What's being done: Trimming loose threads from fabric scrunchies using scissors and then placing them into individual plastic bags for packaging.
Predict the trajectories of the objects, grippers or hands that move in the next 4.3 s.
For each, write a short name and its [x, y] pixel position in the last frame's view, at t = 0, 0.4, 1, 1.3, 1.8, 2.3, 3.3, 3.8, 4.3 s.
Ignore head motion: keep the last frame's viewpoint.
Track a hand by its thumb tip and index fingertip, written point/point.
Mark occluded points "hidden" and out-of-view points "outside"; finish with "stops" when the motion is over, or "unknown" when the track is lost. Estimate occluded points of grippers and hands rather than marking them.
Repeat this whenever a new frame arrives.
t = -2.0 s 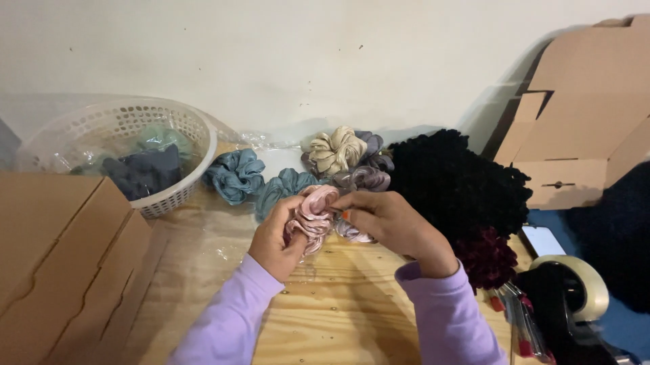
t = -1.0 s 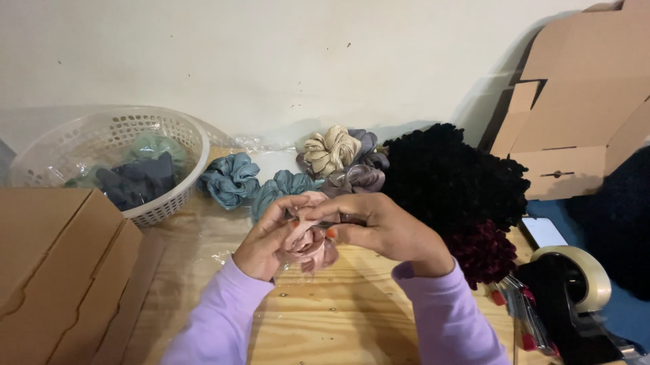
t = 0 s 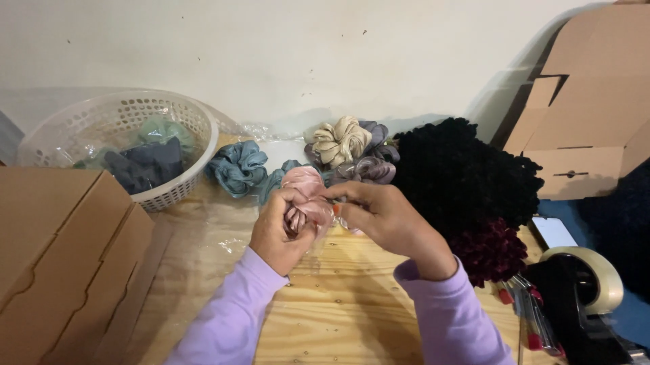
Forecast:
pink satin scrunchie: [306, 198] [306, 199] [312, 204] stops
black thread snips: [331, 204] [333, 209] [335, 215] [331, 216] [329, 216] [341, 207] [345, 207] [333, 219] [334, 210]
left hand: [309, 225]/[299, 203] [304, 213]/[296, 213] [315, 223]/[307, 211] [313, 213]/[306, 217] [314, 220]/[308, 212] [312, 221]/[306, 192] [319, 219]/[308, 219] [317, 218]/[312, 197] [315, 224]/[312, 216]
right hand: [341, 213]/[320, 196] [351, 214]/[327, 203] [350, 216]/[327, 205] [346, 217]/[325, 208] [344, 219]/[320, 209] [356, 215]/[336, 199] [354, 209]/[338, 194] [342, 227]/[322, 207] [344, 212]/[325, 201]

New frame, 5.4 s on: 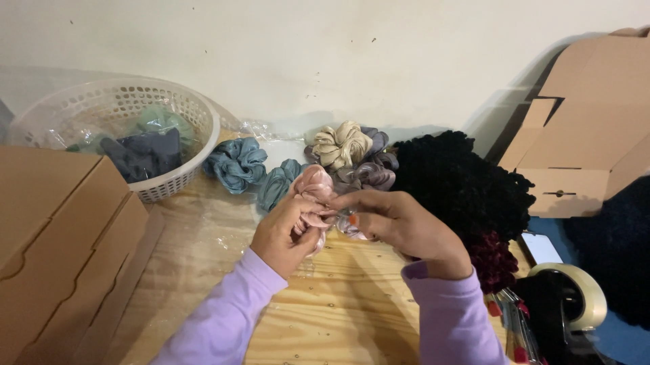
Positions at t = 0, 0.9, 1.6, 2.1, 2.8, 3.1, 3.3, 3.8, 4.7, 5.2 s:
black thread snips: [342, 214] [341, 211] [335, 213] [346, 207] [338, 214] [341, 209] [349, 200] [345, 212] [347, 207] [344, 219]
left hand: [321, 222]/[322, 208] [324, 228]/[316, 214] [316, 227]/[315, 210] [319, 234]/[318, 212] [320, 233]/[316, 209] [322, 232]/[316, 206] [321, 232]/[316, 209] [327, 231]/[322, 202] [324, 237]/[319, 215] [326, 230]/[319, 200]
right hand: [355, 221]/[334, 202] [352, 220]/[330, 201] [342, 218]/[320, 206] [354, 218]/[332, 189] [341, 217]/[320, 204] [348, 211]/[328, 194] [359, 206]/[343, 192] [349, 216]/[326, 198] [359, 206]/[339, 181] [359, 216]/[336, 193]

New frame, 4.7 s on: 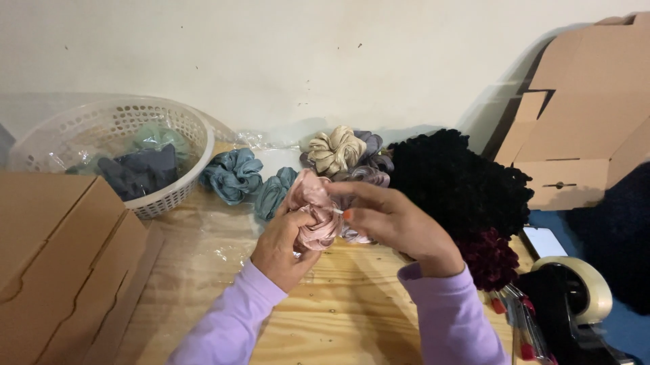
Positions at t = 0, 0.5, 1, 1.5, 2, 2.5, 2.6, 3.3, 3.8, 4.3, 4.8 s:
black thread snips: [340, 212] [337, 225] [339, 206] [338, 211] [333, 226] [329, 215] [332, 220] [342, 210] [332, 214] [335, 211] [318, 226]
left hand: [322, 243]/[315, 221] [322, 236]/[313, 206] [318, 240]/[315, 217] [320, 237]/[322, 221] [276, 206]/[292, 220] [306, 227]/[298, 219] [304, 227]/[297, 219] [300, 223]/[295, 208] [304, 225]/[307, 217] [296, 216]/[288, 206] [296, 210]/[285, 217]
right hand: [352, 211]/[331, 187] [351, 221]/[328, 199] [349, 207]/[327, 194] [345, 212]/[325, 195] [336, 229]/[309, 215] [341, 220]/[318, 209] [345, 228]/[323, 217] [354, 211]/[335, 198] [338, 215]/[314, 202] [345, 213]/[321, 202] [332, 231]/[302, 217]

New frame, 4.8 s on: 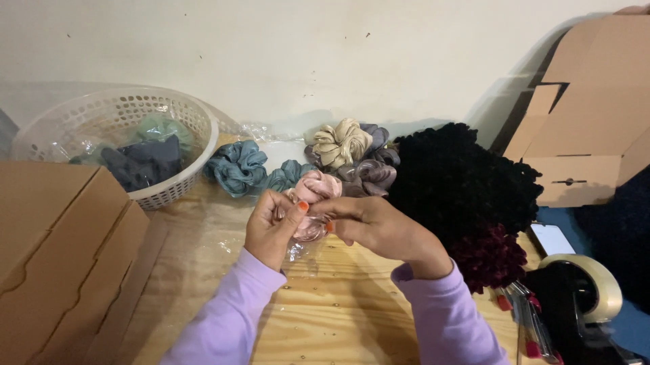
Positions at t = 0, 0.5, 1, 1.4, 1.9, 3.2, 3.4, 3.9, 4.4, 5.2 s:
pink satin scrunchie: [314, 203] [311, 202] [306, 204] [311, 204] [314, 203] [314, 199] [313, 200] [307, 199] [300, 202] [309, 211]
black thread snips: [323, 220] [320, 221] [330, 211] [343, 202] [331, 210] [334, 207] [332, 208] [341, 199] [337, 209] [328, 217]
left hand: [300, 203]/[289, 211] [302, 203]/[283, 211] [298, 199]/[284, 200] [297, 209]/[294, 194] [301, 220]/[301, 210] [303, 217]/[309, 210] [302, 217]/[306, 211] [292, 211]/[288, 206] [286, 201]/[273, 207] [316, 221]/[297, 193]
right hand: [337, 225]/[307, 211] [330, 225]/[304, 206] [344, 216]/[319, 199] [355, 207]/[335, 189] [345, 214]/[321, 202] [344, 207]/[319, 197] [345, 210]/[319, 199] [355, 203]/[334, 191] [350, 211]/[328, 198] [335, 210]/[312, 200]

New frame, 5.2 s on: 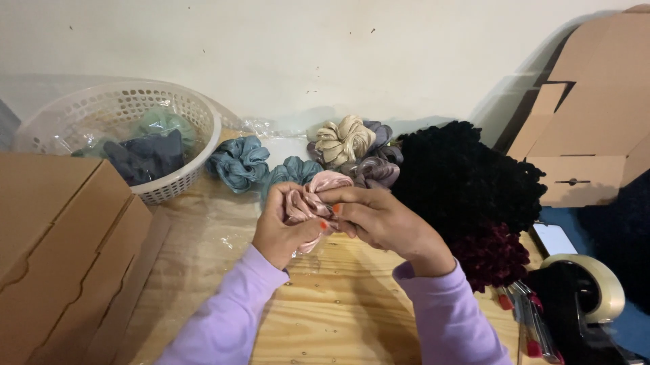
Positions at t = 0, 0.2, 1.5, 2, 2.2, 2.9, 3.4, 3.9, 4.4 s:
pink satin scrunchie: [311, 208] [313, 213] [307, 206] [314, 210] [289, 187] [337, 247] [321, 215] [354, 206] [354, 212]
black thread snips: [331, 214] [335, 204] [329, 212] [338, 196] [343, 210] [356, 238] [366, 258] stops
clear plastic bag: hidden hidden hidden hidden hidden [206, 283] [206, 283] [255, 241] [259, 238]
left hand: [318, 217]/[299, 189] [315, 216]/[300, 193] [293, 197]/[286, 183] [301, 212]/[302, 183] [270, 182]/[266, 165] [335, 245]/[333, 216] [323, 219]/[326, 179] [262, 265]/[262, 237] [268, 266]/[258, 262]
right hand: [338, 207]/[315, 196] [344, 203]/[320, 190] [342, 215]/[320, 208] [343, 200]/[328, 189] [348, 217]/[342, 203] [362, 261]/[372, 255] [310, 225]/[317, 196] [348, 203]/[352, 188] [348, 206]/[350, 187]

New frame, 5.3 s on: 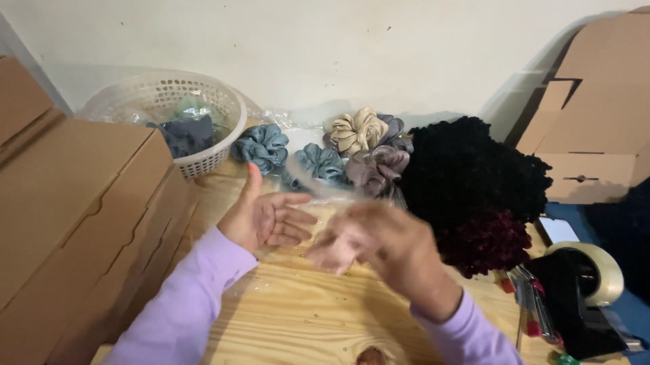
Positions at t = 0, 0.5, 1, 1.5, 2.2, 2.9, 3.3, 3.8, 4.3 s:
pink satin scrunchie: [340, 246] [339, 314] [369, 233] [363, 229] [365, 226] [391, 155] [338, 201] [322, 206] [299, 217]
clear plastic bag: [315, 193] [321, 207] [321, 236] [332, 240] [327, 235] [308, 257] [287, 254] [290, 253] [293, 267]
left hand: [246, 165]/[313, 200] [312, 191]/[316, 191] [327, 206]/[324, 204] [312, 186]/[341, 185] [314, 187]/[315, 189] [323, 210]/[324, 209] [316, 202]/[314, 198] [325, 205]/[326, 193] [297, 215]/[299, 209]
right hand: [345, 245]/[345, 229] [345, 322]/[337, 289] [372, 222]/[369, 202] [355, 216]/[351, 201] [361, 218]/[359, 208] [398, 149]/[408, 127] [330, 218]/[335, 186] [312, 244]/[321, 187] [295, 240]/[308, 182]

